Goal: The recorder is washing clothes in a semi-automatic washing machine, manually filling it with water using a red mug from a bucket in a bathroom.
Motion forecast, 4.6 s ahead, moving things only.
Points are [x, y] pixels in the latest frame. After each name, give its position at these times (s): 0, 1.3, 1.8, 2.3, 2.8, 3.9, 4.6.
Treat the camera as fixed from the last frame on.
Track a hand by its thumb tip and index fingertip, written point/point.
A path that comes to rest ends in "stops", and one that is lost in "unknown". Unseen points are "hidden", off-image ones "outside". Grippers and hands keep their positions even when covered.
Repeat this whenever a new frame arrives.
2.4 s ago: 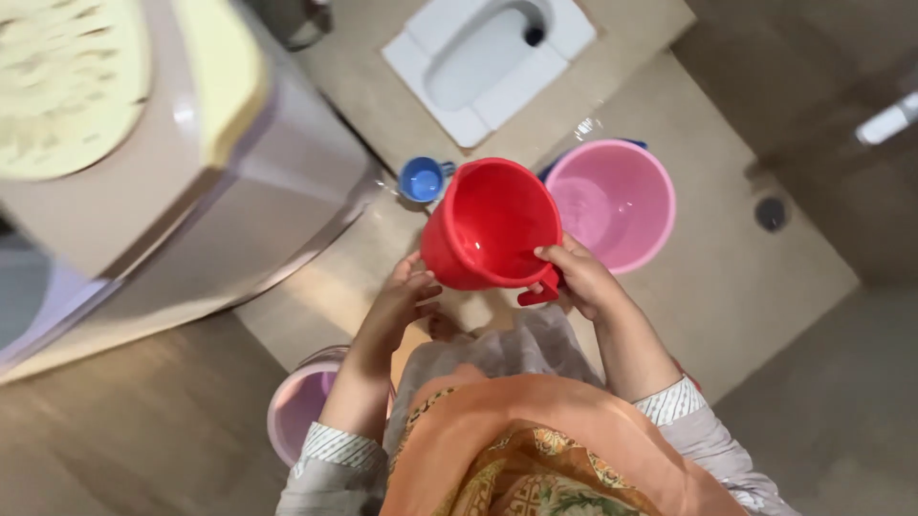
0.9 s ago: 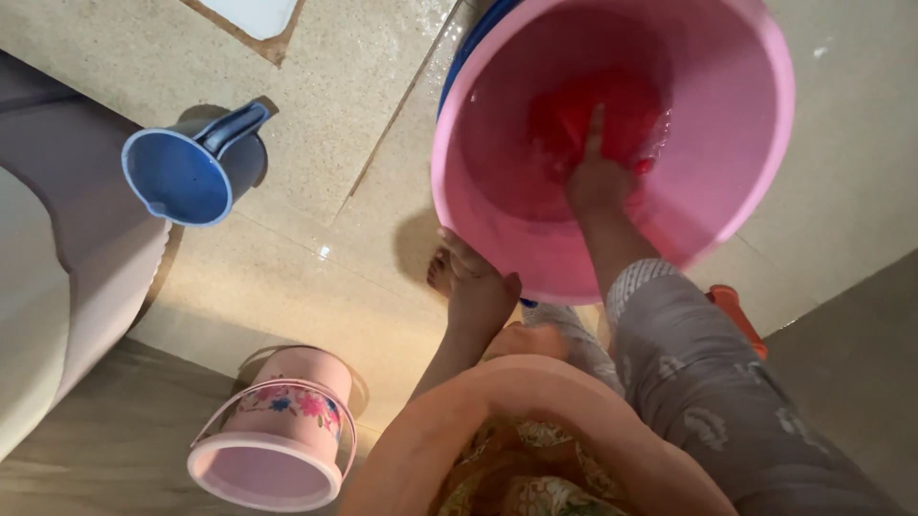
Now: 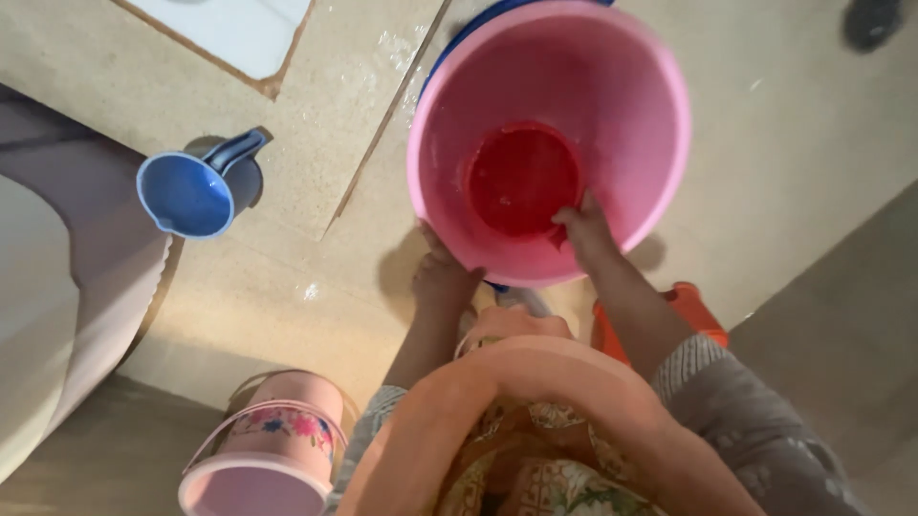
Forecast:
red plastic mug: [525, 181] outside outside outside outside outside outside
pink bucket with blue handle: [548, 143] outside stops
left hand: [480, 269]/[417, 223] outside outside outside outside unknown

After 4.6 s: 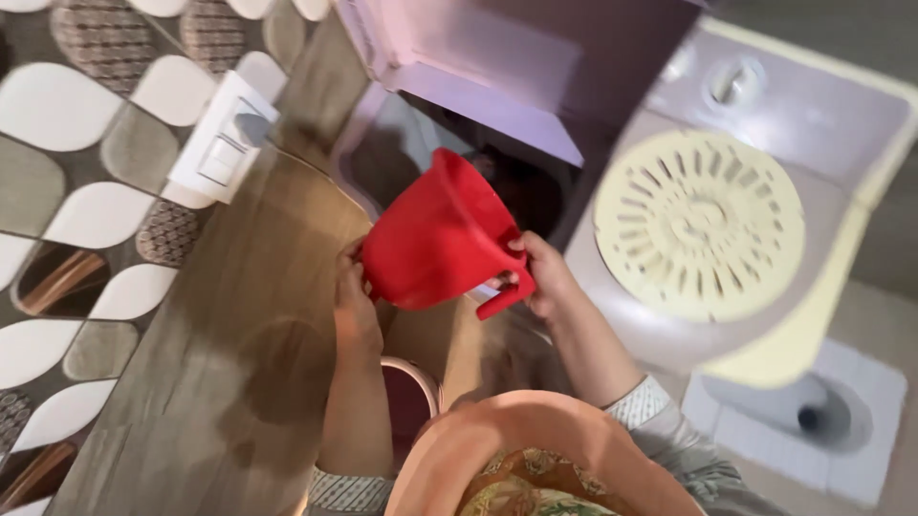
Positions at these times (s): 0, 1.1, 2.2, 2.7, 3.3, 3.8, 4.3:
red plastic mug: [442, 234] outside outside outside outside outside outside
left hand: [349, 257]/[365, 237] outside outside outside outside outside outside
right hand: [516, 243]/[509, 249] outside outside outside outside outside outside

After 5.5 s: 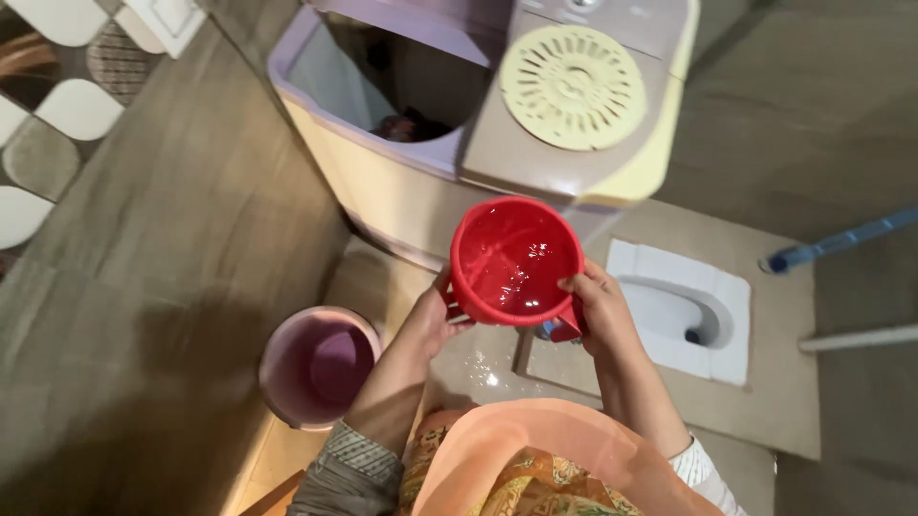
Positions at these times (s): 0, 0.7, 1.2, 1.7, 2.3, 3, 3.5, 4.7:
red plastic mug: [516, 262] [439, 70] [434, 87] [429, 95] [423, 91] [411, 81] [409, 79] [685, 397]
left hand: [447, 267]/[469, 277] [397, 129]/[416, 135] [417, 174]/[389, 153] [421, 171]/[392, 140] [423, 167]/[394, 135] [422, 166]/[395, 132] [418, 169]/[391, 133] [500, 335]/[501, 331]
right hand: [568, 285]/[554, 259] [482, 48]/[464, 34] [451, 61]/[443, 57] [426, 65]/[424, 70] [399, 76]/[398, 73] [387, 120]/[373, 97] [400, 84]/[404, 60] [719, 448]/[714, 442]

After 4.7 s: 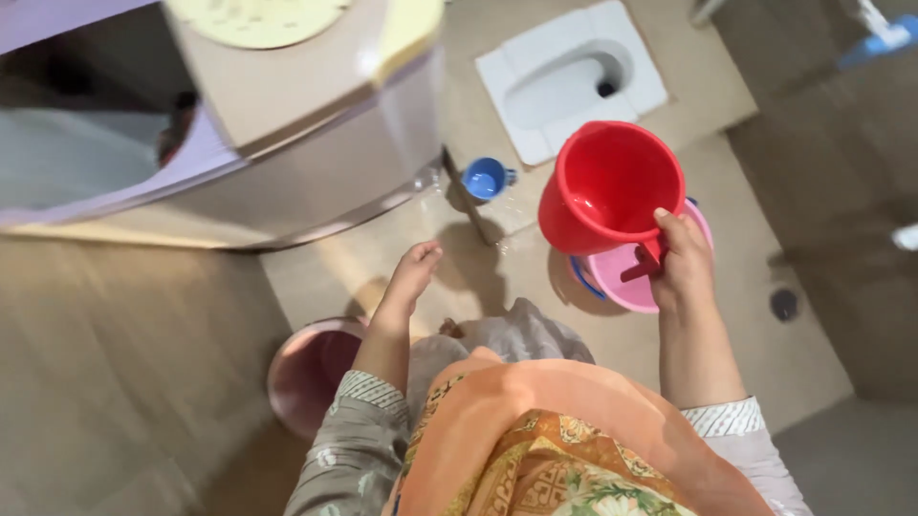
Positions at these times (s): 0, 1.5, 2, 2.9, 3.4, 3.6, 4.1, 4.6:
red plastic mug: [611, 188] [630, 247] [618, 243] [615, 254] [709, 231] [746, 228] [705, 234] [439, 267]
pink bucket with blue handle: [635, 272] [662, 213] [662, 211] [658, 224] [636, 252] [636, 252] [636, 252] hidden
left hand: [438, 251]/[438, 244] [589, 255]/[571, 235] [593, 252]/[576, 233] [589, 259]/[570, 237] [554, 286]/[546, 283] [533, 275]/[529, 272] [618, 284]/[620, 267] [426, 322]/[436, 300]
right hand: [662, 210]/[656, 207] [621, 266]/[640, 258] [617, 269]/[644, 251] [632, 272]/[626, 271] [734, 252]/[726, 249] [783, 248]/[772, 244] [767, 219]/[755, 224] [491, 243]/[482, 253]

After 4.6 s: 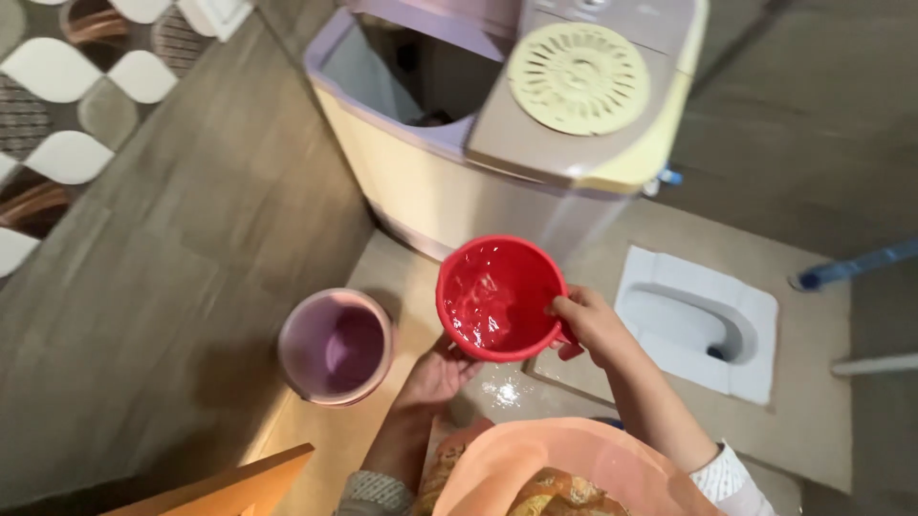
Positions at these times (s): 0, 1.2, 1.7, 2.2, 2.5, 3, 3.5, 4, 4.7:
red plastic mug: [501, 298] [390, 81] [394, 73] [389, 67] [384, 56] [409, 32] [369, 49] [360, 91] [556, 245]
left hand: [450, 332]/[470, 327] [328, 120]/[345, 126] [335, 75]/[350, 92] [339, 46]/[346, 65] [344, 27]/[340, 44] outside [328, 33]/[319, 40] [295, 114]/[309, 120] [485, 223]/[495, 239]
right hand: [555, 304]/[542, 307] [425, 67]/[416, 74] [436, 87]/[430, 93] [442, 102]/[429, 103] [436, 100]/[426, 98] [431, 91]/[427, 97] [427, 88]/[419, 91] [410, 83]/[405, 73] [584, 281]/[591, 264]

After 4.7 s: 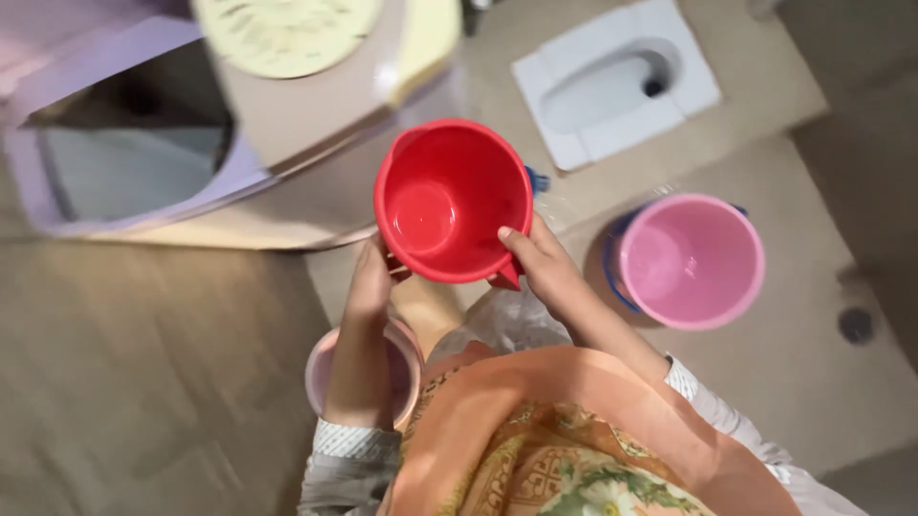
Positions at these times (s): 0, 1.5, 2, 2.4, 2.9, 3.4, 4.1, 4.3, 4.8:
red plastic mug: [453, 201] [675, 247] [664, 249] [643, 269] [642, 271] [718, 251] [845, 199] [754, 222] [515, 277]
pink bucket with blue handle: [688, 261] [706, 240] [702, 252] [698, 261] [692, 276] [667, 277] [667, 277] [667, 277] hidden
left hand: [378, 232]/[401, 231] [627, 256]/[625, 225] [624, 260]/[618, 230] [622, 262]/[615, 232] [618, 266]/[614, 237] [612, 272]/[609, 251] [683, 239]/[695, 238] [669, 268]/[696, 260] [495, 330]/[507, 308]
right hand: [504, 231]/[497, 203] [675, 275]/[692, 256] [663, 277]/[673, 263] [636, 287]/[638, 277] [663, 282]/[656, 273] [746, 268]/[739, 263] [916, 221]/[905, 218] [849, 233]/[838, 230] [576, 263]/[562, 268]

